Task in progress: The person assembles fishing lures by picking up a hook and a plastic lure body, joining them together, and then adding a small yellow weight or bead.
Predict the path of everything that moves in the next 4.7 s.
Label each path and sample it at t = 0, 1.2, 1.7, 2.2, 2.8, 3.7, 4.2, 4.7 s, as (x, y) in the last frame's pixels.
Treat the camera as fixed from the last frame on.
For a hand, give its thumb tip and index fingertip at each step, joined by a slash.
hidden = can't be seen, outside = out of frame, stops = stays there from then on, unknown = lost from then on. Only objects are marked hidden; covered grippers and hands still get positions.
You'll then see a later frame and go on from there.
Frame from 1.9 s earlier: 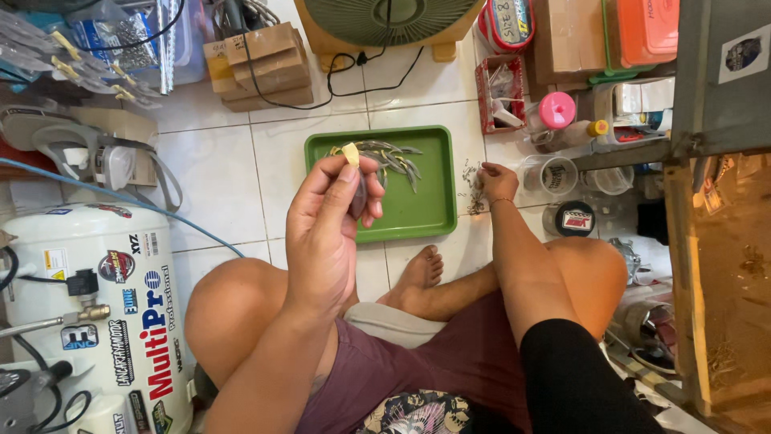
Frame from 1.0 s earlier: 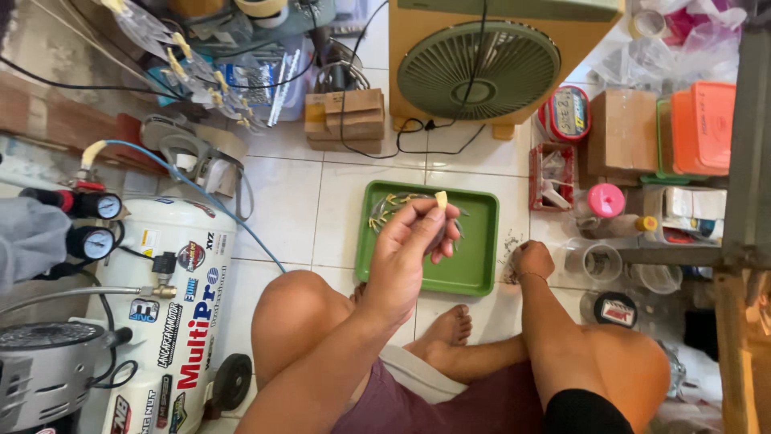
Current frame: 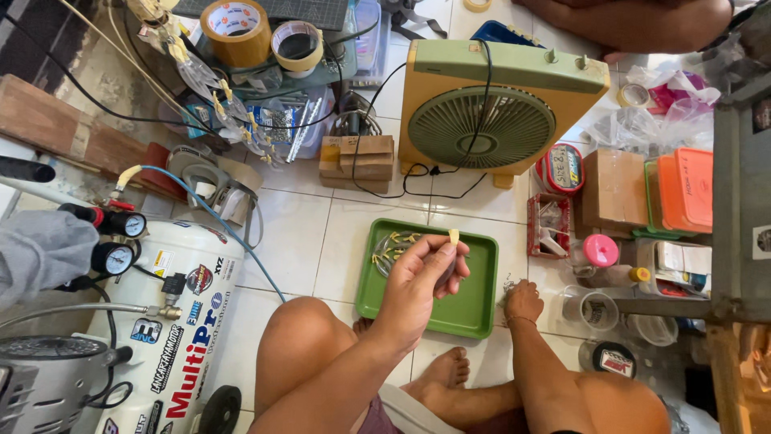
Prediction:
translucent gray lure with yellow tip: (451, 257) (476, 310) (475, 309) (481, 309) (485, 310) (486, 315) (514, 303) (579, 310)
left hand: (448, 247)/(464, 247) (470, 309)/(477, 303) (470, 304)/(473, 306) (482, 307)/(472, 312) (482, 314)/(479, 312) (488, 330)/(473, 283) (481, 292)/(466, 261) (444, 242)/(440, 241)
right hand: (518, 287)/(522, 286) (490, 313)/(499, 307) (488, 309)/(510, 306) (490, 311)/(514, 317) (501, 311)/(525, 305) (531, 308)/(532, 303) (548, 292)/(550, 281) (607, 298)/(603, 289)

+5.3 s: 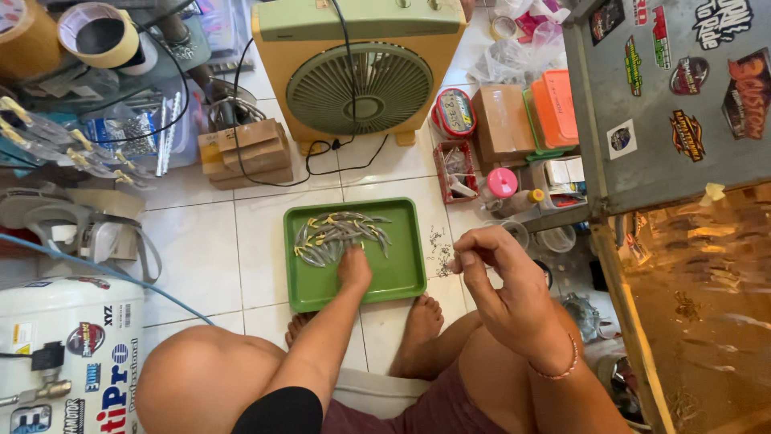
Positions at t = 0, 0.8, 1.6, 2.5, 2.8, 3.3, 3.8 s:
translucent gray lure with yellow tip: hidden (403, 247) (350, 273) (349, 267) (330, 274) (328, 286) (337, 259)
left hand: (364, 261)/(360, 255) (379, 235)/(401, 218) (328, 260)/(347, 245) (327, 257)/(340, 253) (309, 264)/(330, 260) (318, 274)/(336, 278) (329, 254)/(344, 257)
right hand: (471, 256)/(461, 249) (450, 270)/(447, 259) (385, 298)/(379, 300) (377, 290)/(383, 271) (393, 252)/(389, 243) (431, 250)/(441, 238) (444, 259)/(444, 251)

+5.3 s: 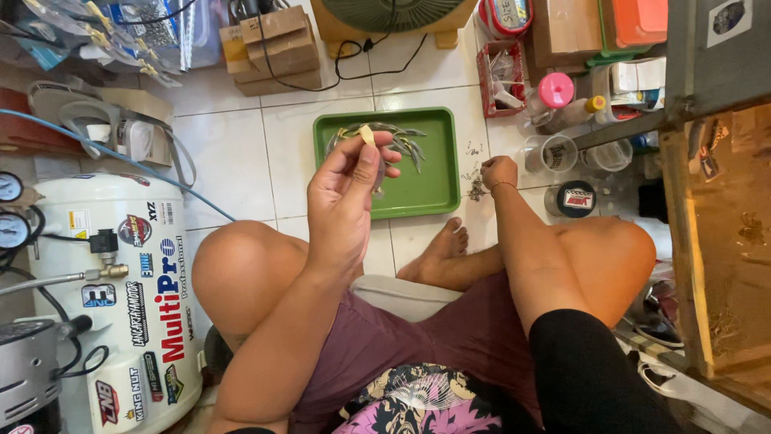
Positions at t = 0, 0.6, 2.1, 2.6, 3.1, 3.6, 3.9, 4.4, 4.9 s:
translucent gray lure with yellow tip: (375, 157) (383, 152) (387, 181) (400, 187) (399, 189) (409, 183) (405, 181) (412, 187) (519, 154)
small metal hook: hidden hidden (406, 157) (407, 180) (407, 180) (420, 174) (413, 164) hidden hidden
left hand: (368, 148)/(384, 135) (378, 145)/(394, 136) (381, 170)/(388, 164) (395, 180)/(399, 175) (397, 178)/(399, 184) (406, 180)/(409, 186) (402, 179)/(406, 183) (408, 179)/(406, 166) (375, 129)/(372, 132)
right hand: (482, 168)/(483, 165) (486, 158)/(488, 154) (423, 159)/(430, 136) (409, 183)/(410, 182) (410, 184)/(410, 189) (431, 172)/(432, 169) (423, 169)/(423, 156) (436, 164)/(430, 155) (570, 122)/(570, 116)

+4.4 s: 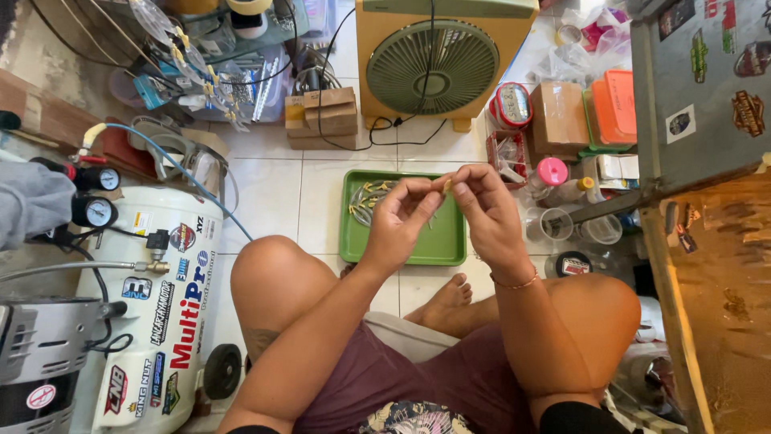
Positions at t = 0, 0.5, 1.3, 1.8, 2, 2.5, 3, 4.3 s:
translucent gray lure with yellow tip: (438, 200) (524, 174) (508, 161) (519, 181) (503, 193) (487, 193) (490, 198) hidden
translucent gray lure with yellow tip: hidden hidden hidden (430, 130) (463, 84) (462, 170) (468, 178) (419, 150)
left hand: (436, 193)/(434, 186) (401, 180)/(398, 183) (398, 228)/(402, 227) (435, 132)/(430, 129) (453, 112)/(447, 102) (469, 189)/(456, 165) (465, 194)/(459, 172) (415, 139)/(431, 142)
right hand: (459, 182)/(455, 176) (560, 151)/(560, 148) (525, 148)/(524, 143) (546, 165)/(545, 158) (530, 168)/(530, 161) (513, 172)/(515, 167) (512, 182)/(515, 178) (461, 168)/(461, 156)

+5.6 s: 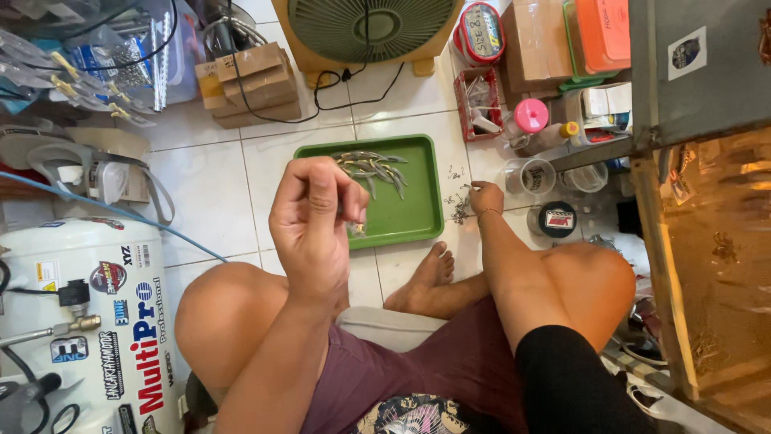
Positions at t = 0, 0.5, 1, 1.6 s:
translucent gray lure with yellow tip: (355, 211) (348, 182) (354, 175) (360, 206)
left hand: (316, 169)/(345, 181) (332, 177)/(353, 164) (346, 171)/(359, 156) (351, 193)/(373, 182)
right hand: (471, 189)/(472, 183) (463, 190)/(464, 185) (471, 187)/(465, 184) (465, 112)/(466, 102)

